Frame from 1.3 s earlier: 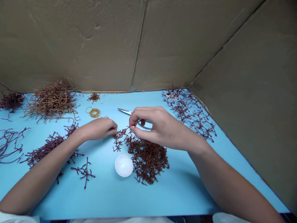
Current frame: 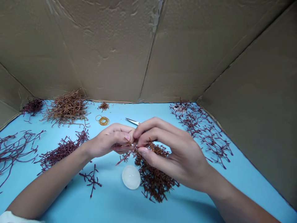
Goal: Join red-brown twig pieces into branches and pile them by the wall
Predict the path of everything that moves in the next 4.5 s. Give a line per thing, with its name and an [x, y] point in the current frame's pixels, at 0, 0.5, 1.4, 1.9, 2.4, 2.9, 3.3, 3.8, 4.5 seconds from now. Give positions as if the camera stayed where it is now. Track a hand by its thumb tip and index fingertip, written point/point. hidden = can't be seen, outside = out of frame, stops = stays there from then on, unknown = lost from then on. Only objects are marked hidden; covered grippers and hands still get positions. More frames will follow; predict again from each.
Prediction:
forked red-brown twig: [135, 147] [135, 142] [138, 134] [139, 135] [149, 119] [141, 132] [136, 134] [137, 128] [150, 120]
small brown twig piece: [129, 144] [132, 140] [133, 132] hidden hidden hidden hidden hidden hidden
left hand: [135, 139]/[125, 146] [137, 132]/[124, 142] [132, 128]/[138, 123] [136, 135]/[140, 135] [131, 121]/[132, 125] [129, 125]/[128, 128] [132, 130]/[131, 134] [133, 127]/[133, 130] [119, 161]/[116, 159]
right hand: [139, 143]/[140, 150] [140, 140]/[140, 146] [144, 134]/[144, 139] [141, 134]/[142, 138] [153, 120]/[153, 124] [152, 125]/[148, 125] [140, 131]/[138, 132] [142, 128]/[139, 131] [155, 119]/[154, 122]

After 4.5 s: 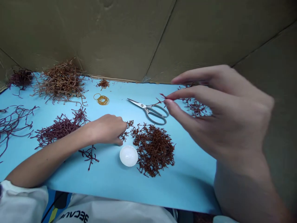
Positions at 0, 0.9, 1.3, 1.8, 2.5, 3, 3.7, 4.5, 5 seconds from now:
forked red-brown twig: [163, 99] [166, 116] [162, 120] [157, 124] [151, 115] [151, 123] [201, 104] hidden hidden
small brown twig piece: hidden [142, 117] [148, 115] [152, 121] hidden hidden hidden hidden hidden
left hand: [119, 141]/[116, 139] [145, 113]/[140, 117] [147, 118]/[146, 123] [151, 123]/[154, 128] [145, 118]/[150, 104] [142, 123]/[148, 119] [194, 101]/[190, 87] unknown
right hand: [170, 98]/[169, 102] [162, 118]/[169, 127] [161, 124]/[168, 134] [157, 126]/[164, 136] [156, 114]/[158, 121] [151, 127]/[157, 129] [202, 94]/[197, 97] unknown

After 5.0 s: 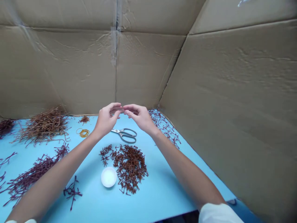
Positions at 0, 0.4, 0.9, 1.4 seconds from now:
left hand: [121, 111]/[123, 105] [108, 119]/[109, 105] [110, 131]/[113, 126] [111, 135]/[108, 130]
right hand: [124, 110]/[122, 108] [107, 117]/[109, 101] [101, 124]/[106, 96] [100, 128]/[104, 102]

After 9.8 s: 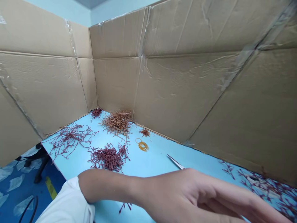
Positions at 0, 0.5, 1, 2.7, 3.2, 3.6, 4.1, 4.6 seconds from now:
thin dark red branching twig: hidden hidden [123, 192] [123, 192] [123, 192] [123, 192] [123, 192] [130, 193]

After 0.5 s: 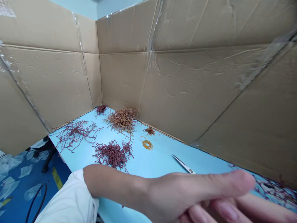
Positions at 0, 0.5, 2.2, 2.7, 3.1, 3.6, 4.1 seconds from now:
thin dark red branching twig: hidden [126, 189] [126, 189] [126, 189] [126, 189] [126, 189] [133, 190]

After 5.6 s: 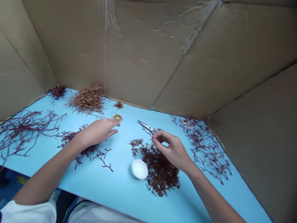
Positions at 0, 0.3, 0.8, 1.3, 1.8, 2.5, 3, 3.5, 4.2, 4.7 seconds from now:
thin dark red branching twig: [149, 132] [147, 151] [136, 155] [132, 158] [133, 159] [138, 165] [137, 165] [139, 166] stops
left hand: [117, 129]/[119, 127] [134, 136]/[136, 134] [131, 147]/[132, 150] [129, 148]/[130, 150] [129, 150]/[129, 152] [130, 158]/[133, 162] [130, 157]/[132, 162] [131, 160]/[134, 164] stops
right hand: [152, 138]/[153, 140] [153, 150]/[153, 153] [144, 162]/[144, 164] [139, 163]/[139, 165] [141, 164]/[142, 166] [151, 169]/[146, 170] [149, 169]/[143, 170] [154, 172]/[147, 172] [153, 169]/[147, 171] [153, 170]/[151, 170]

